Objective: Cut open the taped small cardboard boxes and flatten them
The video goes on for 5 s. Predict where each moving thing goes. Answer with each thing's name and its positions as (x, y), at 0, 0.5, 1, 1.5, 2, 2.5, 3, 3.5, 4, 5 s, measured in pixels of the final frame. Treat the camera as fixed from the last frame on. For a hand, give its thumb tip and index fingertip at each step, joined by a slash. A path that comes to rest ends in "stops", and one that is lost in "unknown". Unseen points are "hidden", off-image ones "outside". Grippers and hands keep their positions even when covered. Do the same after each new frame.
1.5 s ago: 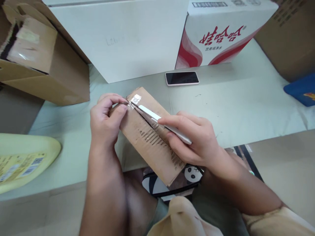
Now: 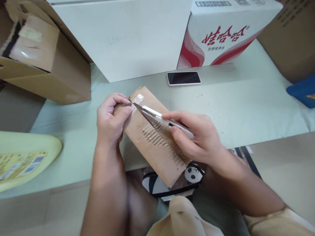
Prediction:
white utility knife: (162, 120) (161, 119) (164, 120) (166, 120) (164, 123) (188, 89) hidden hidden hidden hidden
small taped cardboard box: (156, 136) (156, 136) (155, 137) (156, 138) (156, 137) (158, 135) (138, 120) (137, 119) (152, 103) (155, 99)
left hand: (130, 110)/(126, 106) (131, 109)/(126, 107) (130, 108)/(124, 107) (130, 107)/(123, 106) (131, 107)/(125, 105) (133, 103)/(129, 105) (82, 99)/(89, 103) unknown
right hand: (172, 128)/(159, 122) (172, 127)/(158, 122) (176, 128)/(162, 122) (174, 130)/(160, 124) (172, 129)/(158, 126) (197, 113)/(190, 99) (178, 119)/(175, 118) (187, 121)/(171, 103) (171, 127)/(173, 126) (196, 97)/(194, 111)

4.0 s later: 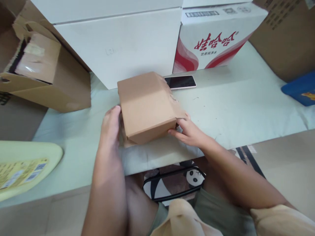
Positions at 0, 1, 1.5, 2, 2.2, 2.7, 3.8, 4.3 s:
small taped cardboard box: (149, 108) (150, 105) (149, 114) (142, 111) (134, 96) (139, 89) (293, 31) (251, 55)
left hand: (120, 104)/(124, 110) (121, 109)/(119, 118) unknown
right hand: (168, 131)/(171, 130) (190, 102)/(190, 114) (193, 107)/(189, 113) (190, 103)/(189, 108) (192, 102)/(195, 97) (179, 113)/(179, 119) (273, 64)/(269, 62) (221, 81)/(221, 80)

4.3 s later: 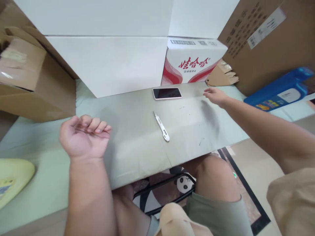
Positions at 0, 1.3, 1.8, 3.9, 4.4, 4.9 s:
small taped cardboard box: (34, 82) (57, 136) (124, 126) (117, 138) (117, 134) (131, 122)
left hand: (79, 119)/(80, 130) (5, 149)/(8, 142) (58, 118)/(71, 110) (73, 124)/(72, 122) (74, 128)/(79, 119) unknown
right hand: (202, 94)/(202, 93) (133, 141)/(126, 150) (168, 145)/(169, 143) (158, 144)/(153, 127) (160, 137)/(155, 122) (169, 141)/(170, 111)

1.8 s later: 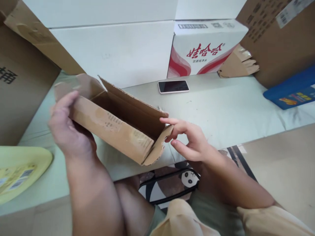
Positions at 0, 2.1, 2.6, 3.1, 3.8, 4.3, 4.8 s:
small taped cardboard box: (118, 121) (114, 134) (119, 128) (131, 116) (146, 122) (150, 127) (137, 134)
left hand: (61, 111)/(74, 103) (77, 117)/(76, 115) (80, 121)/(84, 113) unknown
right hand: (170, 141)/(171, 140) (160, 139)/(154, 122) (162, 133)/(158, 117) (172, 137)/(174, 105) (170, 125)/(179, 101) (167, 131)/(159, 116) (159, 142)/(149, 130)

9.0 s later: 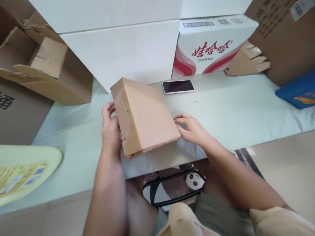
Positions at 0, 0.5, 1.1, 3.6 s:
white utility knife: (184, 121) (180, 129) stops
small taped cardboard box: (144, 118) (144, 111) (150, 111) (142, 124)
left hand: (124, 112)/(116, 105) (111, 106)/(119, 114) (117, 114)/(118, 118) (108, 110)/(111, 117)
right hand: (174, 125)/(169, 126) (184, 112)/(183, 103) (170, 124)/(167, 110) (183, 113)/(183, 116)

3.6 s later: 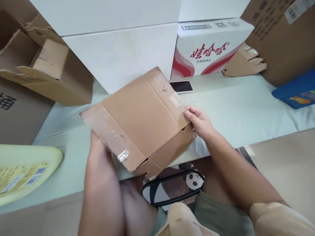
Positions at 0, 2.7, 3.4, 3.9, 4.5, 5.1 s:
small taped cardboard box: (142, 123) (244, 61) stops
small taped cardboard box: (54, 72) (54, 72) (54, 72) (77, 97) (151, 116) (153, 122)
left hand: (108, 110)/(110, 117) (108, 109)/(114, 112) (87, 118)/(94, 123) (44, 133)/(46, 130) (97, 109)/(119, 112) (116, 106)/(122, 106)
right hand: (181, 113)/(181, 116) (224, 83)/(228, 79) (81, 101)/(70, 97) (108, 115)/(99, 118) (189, 126)/(178, 126) (187, 128)/(186, 121)

